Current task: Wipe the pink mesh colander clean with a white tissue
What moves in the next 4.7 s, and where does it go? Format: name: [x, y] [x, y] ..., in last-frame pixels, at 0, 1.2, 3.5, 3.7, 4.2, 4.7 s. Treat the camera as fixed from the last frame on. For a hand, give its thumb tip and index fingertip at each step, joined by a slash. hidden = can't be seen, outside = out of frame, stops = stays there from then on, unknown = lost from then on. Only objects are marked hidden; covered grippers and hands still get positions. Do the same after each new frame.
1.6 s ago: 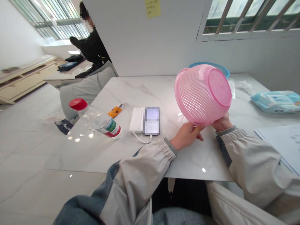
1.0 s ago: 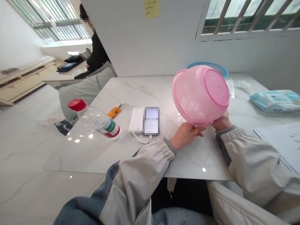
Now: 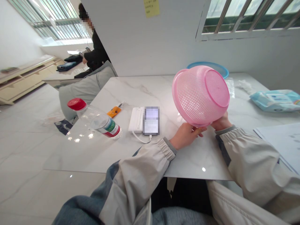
pink mesh colander: [201, 96] [200, 96] [197, 92] [197, 91] [200, 94] [199, 93]
left hand: [207, 128]/[205, 129] [208, 128]/[205, 130] [205, 122]/[208, 120] [204, 121]/[206, 120] [205, 124]/[207, 124] [205, 123]/[207, 121]
right hand: [216, 102]/[211, 98] [215, 102]/[211, 98] [207, 105]/[205, 107] [207, 104]/[203, 102] [216, 100]/[211, 97] [210, 103]/[206, 100]

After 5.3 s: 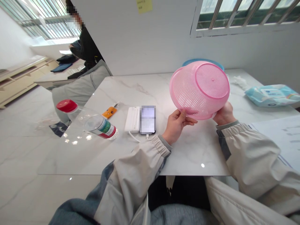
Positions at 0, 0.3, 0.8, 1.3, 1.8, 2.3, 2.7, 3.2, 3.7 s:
pink mesh colander: [200, 90] [200, 90] [200, 91] [200, 90] [199, 91] [198, 91] [198, 91] [196, 91] [189, 92]
left hand: [188, 109]/[190, 113] [194, 113]/[195, 114] [197, 116]/[199, 116] [200, 119]/[200, 119] [200, 119]/[199, 120] [201, 120]/[200, 121] [201, 120]/[199, 121] [203, 121]/[201, 123] [205, 124]/[201, 122]
right hand: [216, 95]/[212, 92] [215, 97]/[211, 95] [214, 97]/[209, 94] [215, 97]/[210, 93] [213, 97]/[208, 93] [212, 98]/[207, 93] [212, 97]/[207, 95] [209, 98]/[205, 96] [199, 102]/[194, 103]

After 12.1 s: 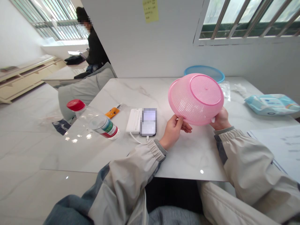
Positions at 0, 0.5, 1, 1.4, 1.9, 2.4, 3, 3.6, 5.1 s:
pink mesh colander: [196, 99] [195, 99] [195, 97] [195, 98] [194, 98] [194, 98] [193, 99] [193, 99] [189, 98]
white tissue: [213, 120] [212, 120] [211, 120] [211, 121] [211, 121] [211, 121] [210, 121] [210, 121] [207, 119]
left hand: [184, 114]/[183, 120] [191, 118]/[189, 122] [194, 121]/[193, 125] [195, 122]/[194, 127] [195, 123]/[195, 131] stops

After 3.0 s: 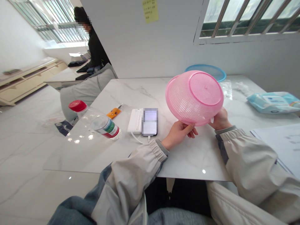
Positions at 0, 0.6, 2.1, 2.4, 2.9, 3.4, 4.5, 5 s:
pink mesh colander: [194, 98] [194, 98] [190, 97] [186, 96] [180, 93] [187, 99] [184, 103] [183, 103]
white tissue: [212, 120] [212, 120] [209, 118] [207, 117] [199, 115] [200, 111] [195, 113] [195, 113]
left hand: [198, 123]/[196, 133] [198, 123]/[196, 133] [197, 123]/[196, 133] [195, 121]/[194, 131] [189, 115]/[190, 124] [185, 113]/[191, 126] [193, 120]/[189, 115] [195, 122]/[193, 117]
right hand: [209, 104]/[207, 100] [209, 103]/[206, 99] [205, 103]/[203, 101] [204, 101]/[207, 108] [202, 102]/[193, 104] [197, 113]/[194, 116] [192, 115]/[184, 115] [192, 116]/[184, 115]

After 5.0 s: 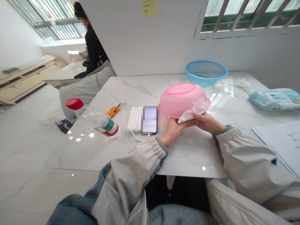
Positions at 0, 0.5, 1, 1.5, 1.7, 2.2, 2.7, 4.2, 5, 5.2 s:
pink mesh colander: [183, 101] [184, 100] [183, 100] [184, 101] [185, 97] [186, 91] [190, 86] [185, 93] stops
white tissue: [195, 111] [195, 110] [194, 110] [195, 111] [194, 113] [186, 118] stops
left hand: [196, 120]/[193, 115] [195, 120]/[191, 114] [194, 119]/[190, 116] [194, 118]/[191, 118] [193, 119]/[189, 118] [192, 121]/[186, 117] [190, 120]/[187, 117] [192, 121]/[188, 119] [192, 119]/[187, 116] [191, 119]/[185, 118]

